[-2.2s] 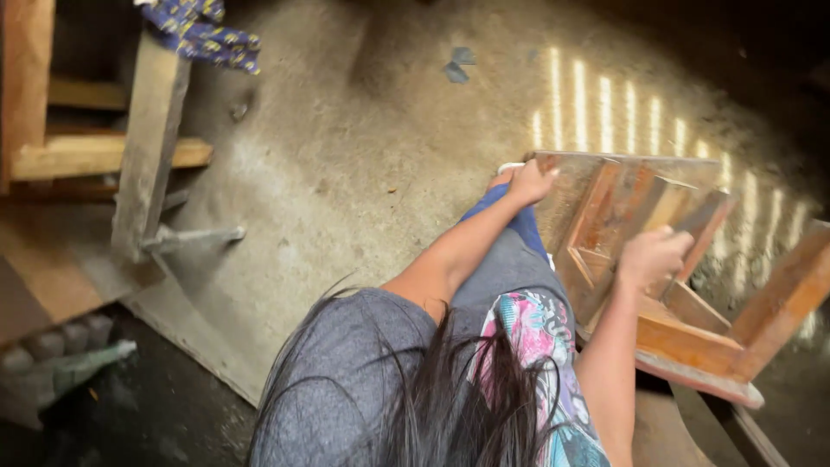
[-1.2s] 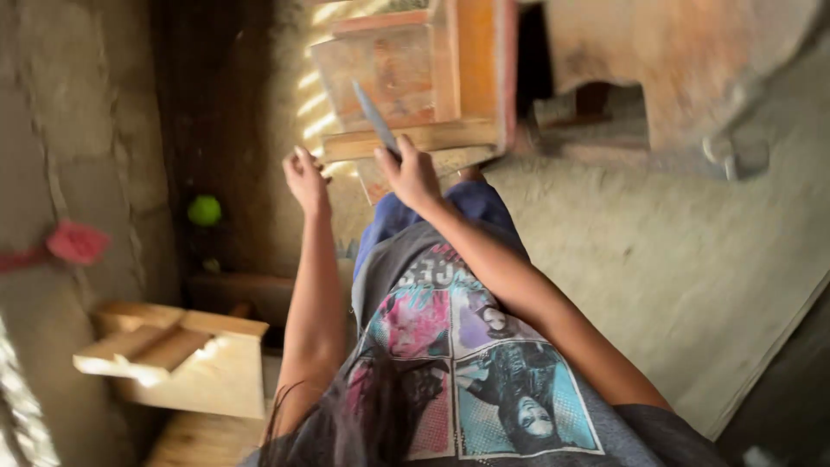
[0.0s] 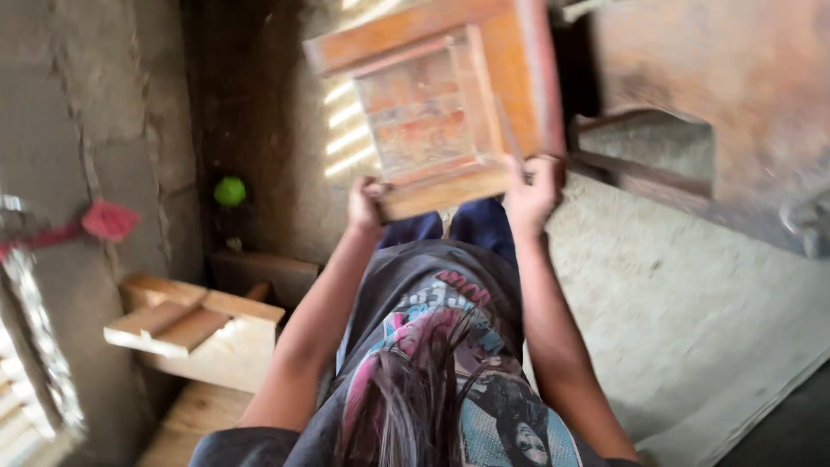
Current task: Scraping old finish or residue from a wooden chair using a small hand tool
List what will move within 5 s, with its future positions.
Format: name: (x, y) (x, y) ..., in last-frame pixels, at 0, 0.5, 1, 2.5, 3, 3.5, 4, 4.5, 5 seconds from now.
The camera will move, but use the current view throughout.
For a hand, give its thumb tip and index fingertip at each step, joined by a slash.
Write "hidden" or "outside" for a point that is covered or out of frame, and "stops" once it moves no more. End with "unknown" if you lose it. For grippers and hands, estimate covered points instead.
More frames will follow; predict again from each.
small wooden stool: (467, 97) (489, 99) (498, 124) stops
knife: (512, 149) (548, 146) (465, 185) (405, 215) (421, 222) (439, 209) (456, 207) (493, 222) (547, 200)
left hand: (373, 175)/(387, 184) (394, 191)/(410, 193) (381, 179)/(423, 186) (379, 175)/(419, 175) (377, 200)/(422, 204) (365, 201)/(412, 204) (406, 212)/(407, 203) (399, 215)/(398, 211) (408, 219)/(406, 214)
right hand: (505, 151)/(524, 167) (541, 160)/(550, 178) (470, 204)/(470, 219) (405, 234)/(416, 243) (421, 237)/(432, 249) (436, 226)/(447, 242) (454, 226)/(462, 239) (485, 241)/(489, 245) (540, 217)/(542, 223)

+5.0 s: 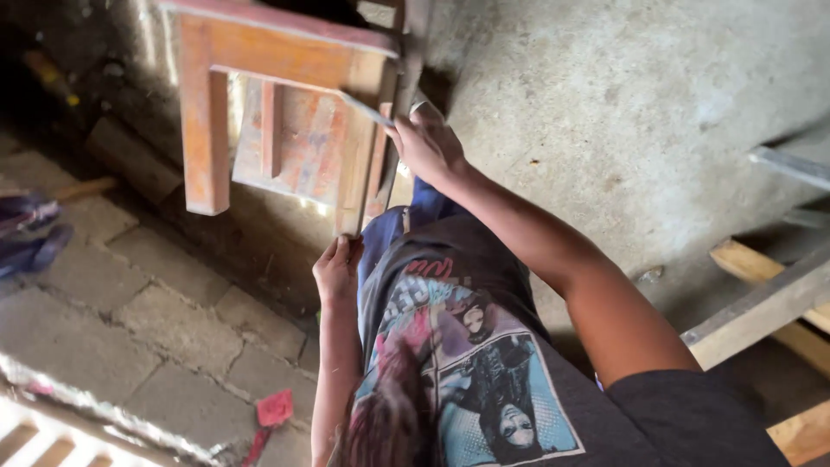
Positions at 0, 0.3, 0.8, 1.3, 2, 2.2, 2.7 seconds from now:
knife: (376, 115) (362, 148) (363, 187) (349, 192) (353, 112) (350, 166) (347, 176)
right hand: (386, 132)/(402, 131) (375, 169)/(378, 146) (373, 197)/(397, 192) (363, 202)/(385, 202) (362, 128)/(386, 127) (362, 182)/(383, 182) (360, 187)/(381, 189)

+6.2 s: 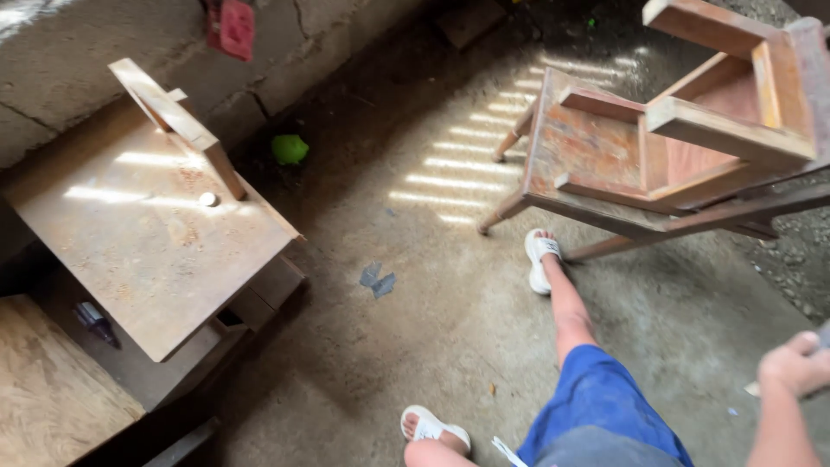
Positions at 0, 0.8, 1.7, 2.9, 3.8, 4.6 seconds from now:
small wooden stool: (733, 110) (733, 110) (759, 77) (808, 17) (768, 56) (768, 56)
knife: (821, 337) outside outside outside (737, 31) (700, 30)
piece of reddish sandpaper: hidden (741, 71) (687, 56) outside (636, 74) (645, 108)
right hand: (811, 336)/(815, 348) outside outside outside (748, 31)/(741, 47) (716, 25)/(724, 42)

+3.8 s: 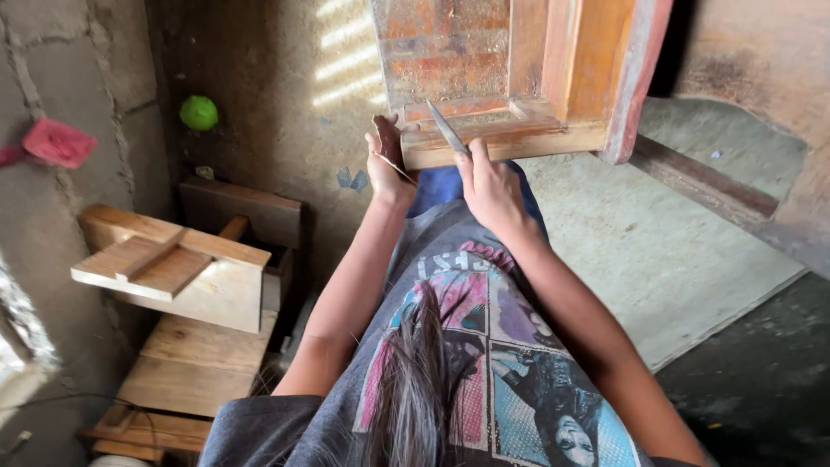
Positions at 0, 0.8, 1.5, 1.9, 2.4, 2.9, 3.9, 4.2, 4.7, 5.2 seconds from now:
knife: (453, 136) (408, 159) (408, 157) (412, 153) (467, 142) (527, 130) (410, 151) (457, 152) stops
piece of reddish sandpaper: (393, 149) (420, 172) (418, 173) (413, 173) (415, 172) (380, 146) (400, 129) stops
left hand: (368, 133)/(396, 117) (388, 162)/(398, 156) (388, 165)/(397, 159) (386, 161)/(392, 161) (383, 161)/(392, 159) (351, 114)/(398, 115) (366, 95)/(404, 91) (365, 95)/(401, 91) stops
right hand: (450, 165)/(459, 161) (415, 165)/(440, 157) (423, 169)/(433, 171) (426, 164)/(440, 163) (438, 138)/(451, 145) (523, 145)/(532, 157) (411, 175)/(417, 180) (452, 166)/(454, 177) (444, 167)/(445, 175) (448, 160)/(452, 171)

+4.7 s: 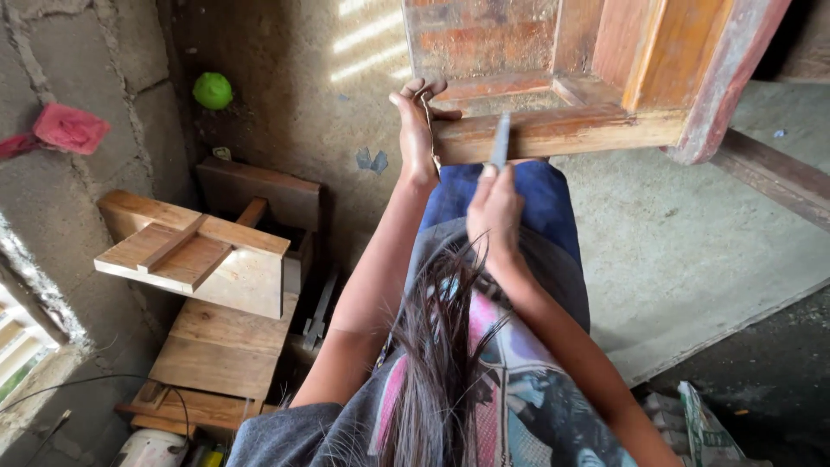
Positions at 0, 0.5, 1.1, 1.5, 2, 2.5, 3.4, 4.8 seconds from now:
knife: (499, 150) (497, 147) (493, 148) (487, 151) (502, 154) (494, 156) (491, 158) (457, 167)
right hand: (482, 171)/(482, 179) (487, 164)/(491, 175) (476, 171)/(478, 174) (480, 171)/(482, 173) (485, 176)/(486, 183) (480, 179)/(482, 184) (484, 179)/(485, 181) (460, 186)/(462, 190)

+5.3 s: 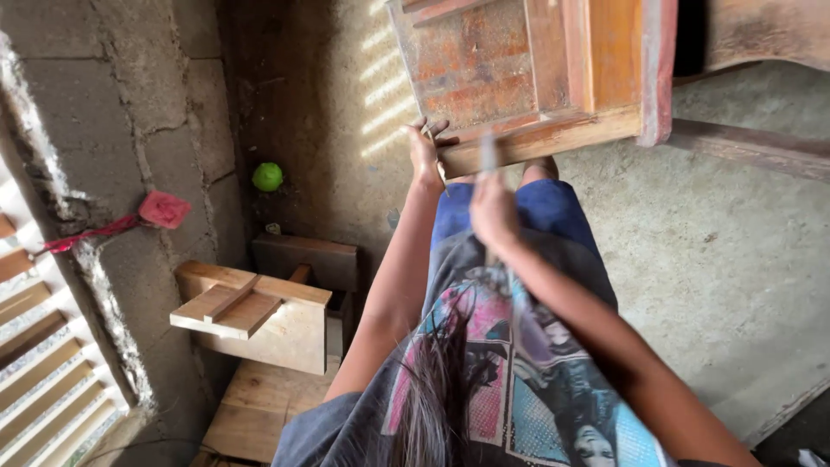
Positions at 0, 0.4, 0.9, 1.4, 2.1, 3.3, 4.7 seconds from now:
small wooden stool: (564, 65) (564, 65) (564, 65) (564, 65) (564, 65) (564, 65) (583, 47)
knife: (489, 161) (443, 172) (620, 136) (698, 157) (765, 127) (759, 104) (410, 166)
piece of reddish sandpaper: (434, 150) (432, 143) (387, 148) (535, 17) hidden outside outside
left hand: (401, 124)/(425, 118) (407, 123)/(426, 117) (344, 112)/(368, 110) outside outside outside (409, 167)/(419, 176)
right hand: (476, 178)/(479, 183) (453, 185)/(456, 190) (608, 142)/(600, 157) (700, 163)/(670, 156) (757, 146)/(736, 147) (763, 133)/(764, 151) (625, 37)/(629, 10)

